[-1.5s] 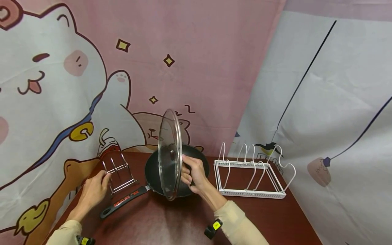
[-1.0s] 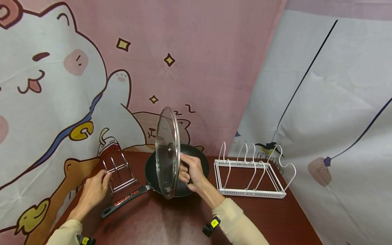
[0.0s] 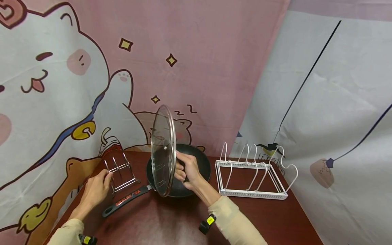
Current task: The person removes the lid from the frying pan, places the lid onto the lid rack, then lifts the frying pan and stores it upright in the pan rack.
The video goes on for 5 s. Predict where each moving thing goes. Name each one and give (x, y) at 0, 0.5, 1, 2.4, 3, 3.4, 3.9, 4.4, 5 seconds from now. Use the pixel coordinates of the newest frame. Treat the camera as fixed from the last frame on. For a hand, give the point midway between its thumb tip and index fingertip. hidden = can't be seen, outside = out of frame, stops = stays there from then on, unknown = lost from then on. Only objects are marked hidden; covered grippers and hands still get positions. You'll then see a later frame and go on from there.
glass pan lid: (164, 150) (162, 150) (160, 149) (148, 147) (143, 148) (139, 148) (136, 149) (134, 150) (133, 151)
right hand: (177, 157) (175, 155) (173, 154) (161, 153) (157, 152) (156, 154) (154, 154) (152, 154) (149, 155)

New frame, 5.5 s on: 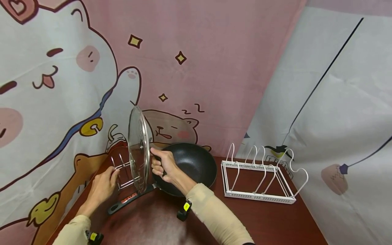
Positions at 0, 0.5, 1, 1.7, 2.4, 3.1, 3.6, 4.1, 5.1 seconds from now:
glass pan lid: (139, 150) (140, 148) (138, 149) (137, 149) (135, 149) (134, 149) stops
right hand: (155, 154) (157, 153) (156, 153) (154, 153) (149, 152) (146, 153) stops

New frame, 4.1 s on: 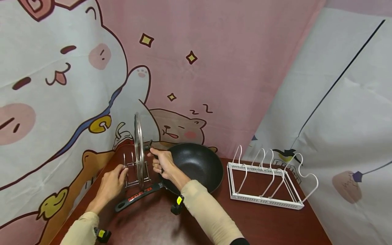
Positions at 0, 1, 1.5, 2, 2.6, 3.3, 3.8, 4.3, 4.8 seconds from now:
right hand: (152, 153) (152, 153) (152, 154) (153, 154) (156, 152) (162, 151) (164, 154) (165, 158) (170, 163)

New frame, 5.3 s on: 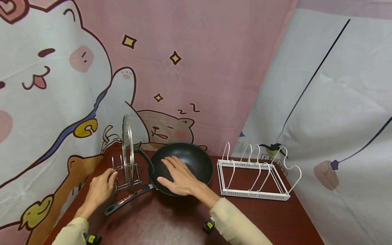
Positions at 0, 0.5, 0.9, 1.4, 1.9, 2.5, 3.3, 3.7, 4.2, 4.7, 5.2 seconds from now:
left hand: (119, 176) (119, 176) (118, 176) (119, 177) (119, 177) (119, 177) (119, 176) (116, 177) (116, 182) (126, 190) (135, 195)
right hand: (164, 169) (170, 174) (175, 176) (186, 177) (197, 179) (206, 182) (209, 185) stops

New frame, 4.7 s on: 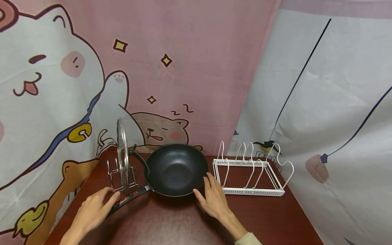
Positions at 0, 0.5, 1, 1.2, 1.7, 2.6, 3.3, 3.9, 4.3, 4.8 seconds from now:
left hand: (122, 192) (131, 197) (136, 202) (136, 202) (137, 203) (141, 208) (143, 210) (145, 211) (148, 212) (150, 214)

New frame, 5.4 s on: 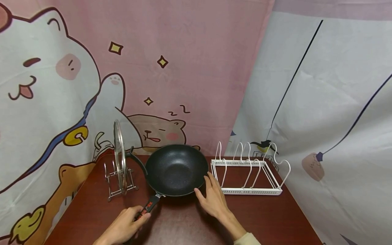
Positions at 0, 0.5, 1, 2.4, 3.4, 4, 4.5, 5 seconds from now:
left hand: (152, 219) (156, 221) (159, 222) (173, 225) (183, 224) (189, 224) (191, 223) (192, 223)

